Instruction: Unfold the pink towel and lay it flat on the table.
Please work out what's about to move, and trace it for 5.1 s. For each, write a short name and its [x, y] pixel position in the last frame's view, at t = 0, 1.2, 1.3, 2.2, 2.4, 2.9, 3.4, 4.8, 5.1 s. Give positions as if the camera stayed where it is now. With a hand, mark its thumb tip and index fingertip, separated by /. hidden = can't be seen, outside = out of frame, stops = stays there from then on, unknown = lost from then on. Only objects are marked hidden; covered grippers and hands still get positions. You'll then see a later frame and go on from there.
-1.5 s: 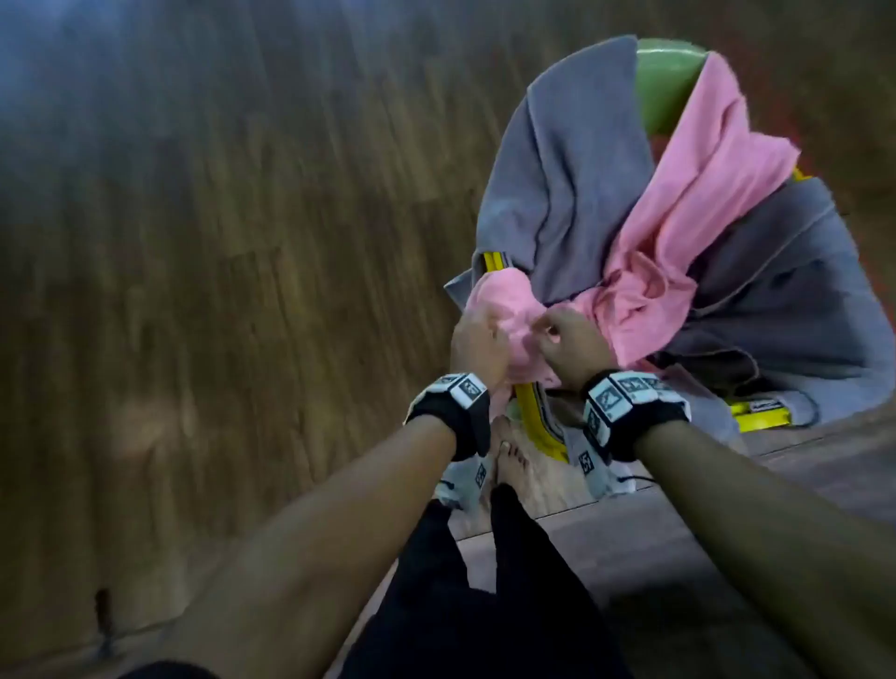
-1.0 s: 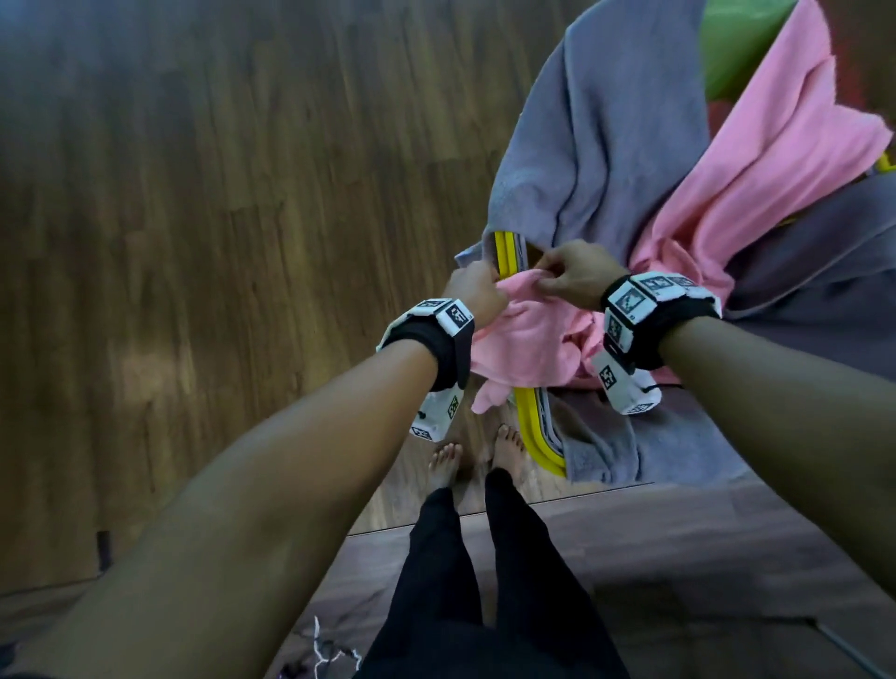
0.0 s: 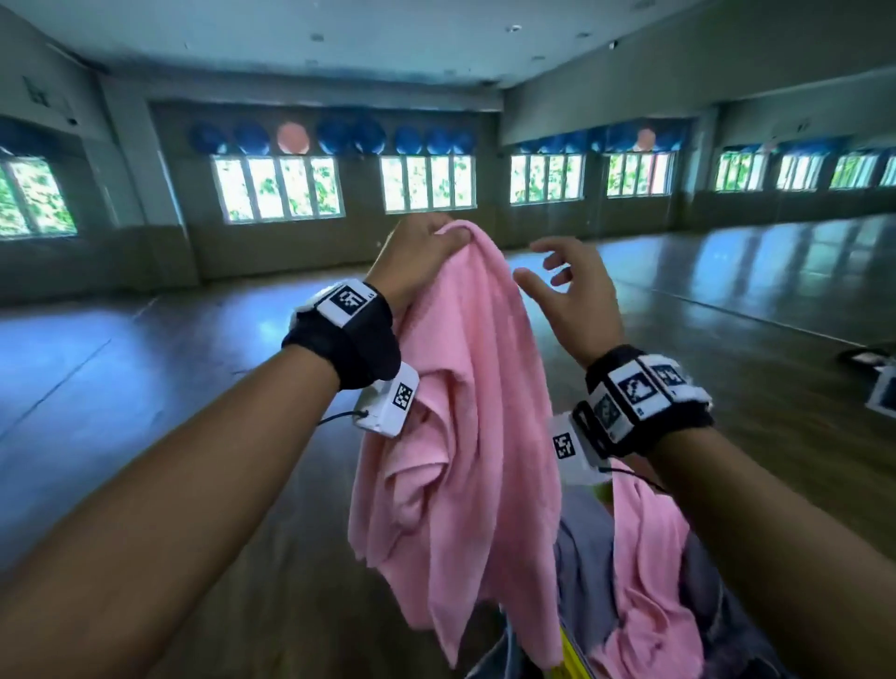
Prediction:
pink towel: [462, 434] [416, 600] [421, 589] [480, 614] [454, 636] [453, 621] [464, 599] [480, 631] [478, 634]
left hand: [466, 232]/[472, 246] [397, 446]/[395, 463] [383, 429]/[389, 440] [429, 424]/[431, 440] [457, 442]/[461, 448] [455, 464]/[465, 459] [460, 472]/[465, 468] [477, 492]/[483, 490] [479, 494]/[486, 491]
right hand: [520, 276]/[527, 264] [415, 410]/[412, 422] [411, 420]/[415, 434] [480, 409]/[479, 414] [460, 427]/[468, 448] [471, 417]/[482, 445] [498, 413]/[495, 427] [522, 426]/[529, 451] [526, 425]/[533, 448]

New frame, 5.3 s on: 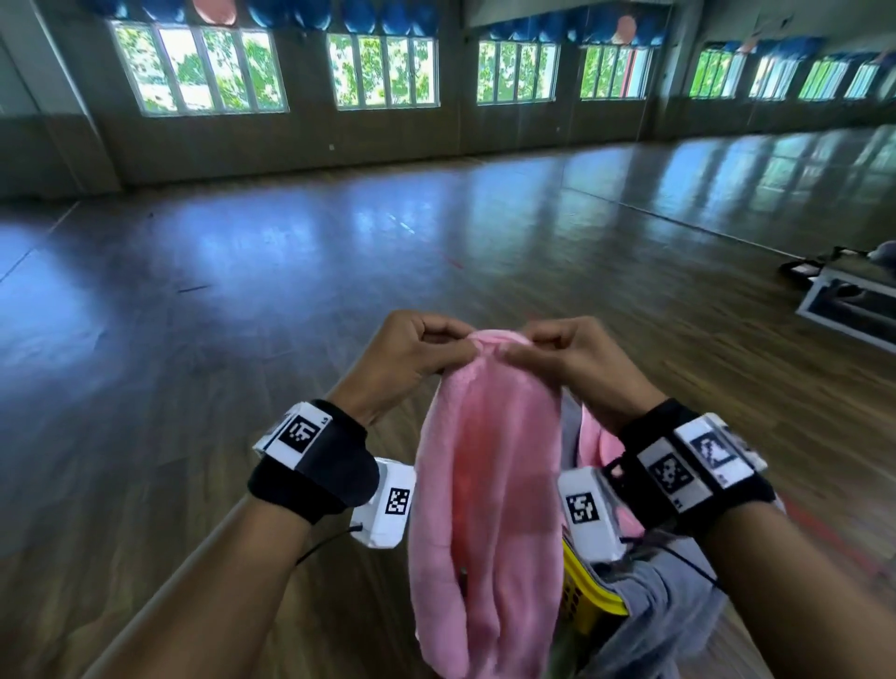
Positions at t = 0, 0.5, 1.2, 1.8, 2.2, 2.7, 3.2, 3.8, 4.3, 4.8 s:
pink towel: [487, 504] [481, 505] [490, 496] [502, 490] [494, 495] [512, 485] [509, 549] [747, 626] outside outside
left hand: [474, 349]/[483, 344] [474, 370]/[482, 370] [482, 359]/[488, 360] [462, 345]/[470, 344] [506, 367]/[514, 377] [487, 369]/[494, 389] [510, 399]/[504, 427] [810, 524]/[779, 536] outside outside
right hand: [496, 354]/[498, 363] [522, 334]/[528, 351] [495, 378]/[496, 391] [531, 342]/[545, 365] [556, 298]/[551, 298] [566, 288]/[570, 326] [529, 416]/[545, 448] outside outside outside

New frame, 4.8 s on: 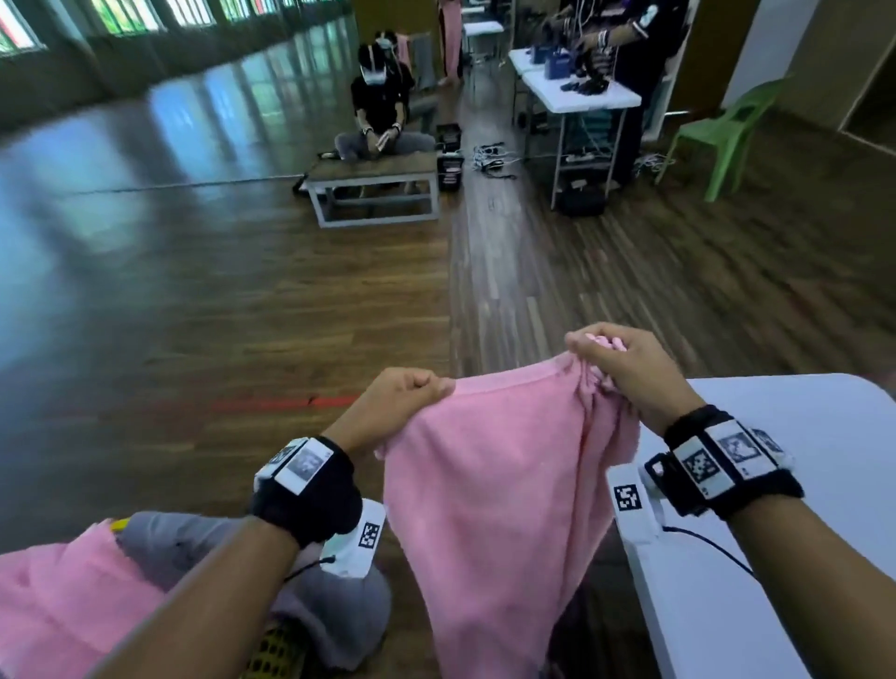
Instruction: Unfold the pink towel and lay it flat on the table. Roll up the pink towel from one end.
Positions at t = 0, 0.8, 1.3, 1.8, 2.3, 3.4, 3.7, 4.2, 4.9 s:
pink towel: [501, 497] [660, 218] [740, 410] [830, 529] outside outside outside outside outside
left hand: [454, 383]/[429, 408] [651, 114]/[652, 117] [733, 462]/[727, 466] [793, 651]/[801, 559] outside outside outside outside outside
right hand: [569, 338]/[571, 355] [822, 65]/[799, 90] outside outside outside unknown

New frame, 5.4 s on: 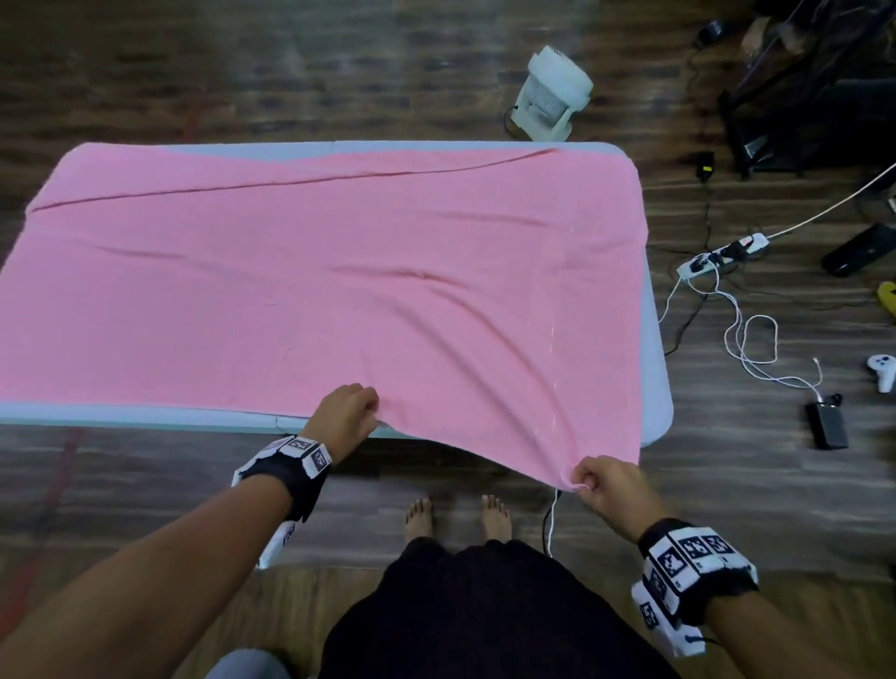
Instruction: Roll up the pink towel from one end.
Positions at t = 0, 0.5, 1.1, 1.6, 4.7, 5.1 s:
pink towel: [336, 287] [349, 286] [340, 285] [285, 279] [364, 311] [364, 311]
left hand: [373, 424]/[368, 414] [359, 426]/[361, 416] [213, 420]/[229, 410] [103, 415]/[124, 409] unknown
right hand: [583, 492]/[574, 490] [382, 432]/[382, 411] [292, 426]/[287, 430] [194, 418]/[193, 422] unknown

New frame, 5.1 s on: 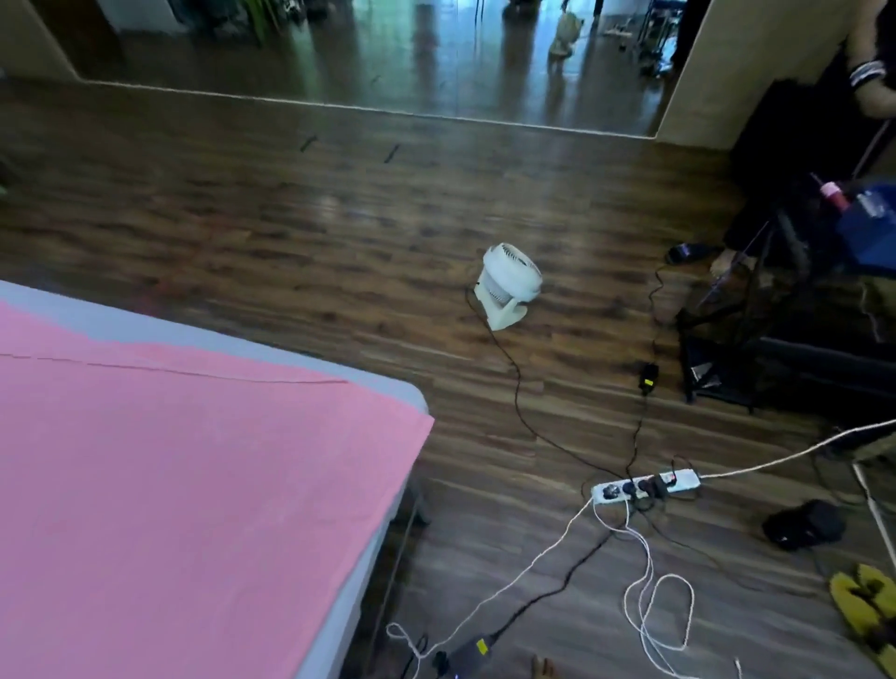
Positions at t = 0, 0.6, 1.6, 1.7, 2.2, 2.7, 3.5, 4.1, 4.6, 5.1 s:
pink towel: [168, 504] [168, 504] [168, 504] [168, 504] [117, 535] [124, 517] [119, 521] [104, 538] [110, 513] [167, 532]

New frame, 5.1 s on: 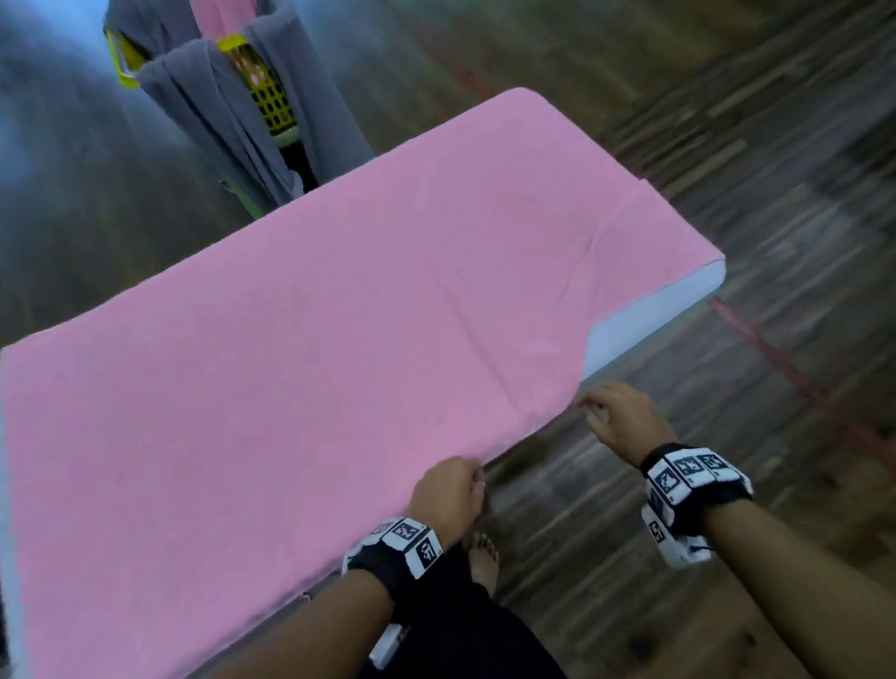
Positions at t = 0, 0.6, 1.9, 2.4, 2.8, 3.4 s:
pink towel: [336, 364] [438, 263] [96, 469] stops
left hand: [479, 479]/[482, 482] [628, 300]/[628, 294] unknown
right hand: [592, 422]/[581, 411] [689, 282]/[672, 277] unknown

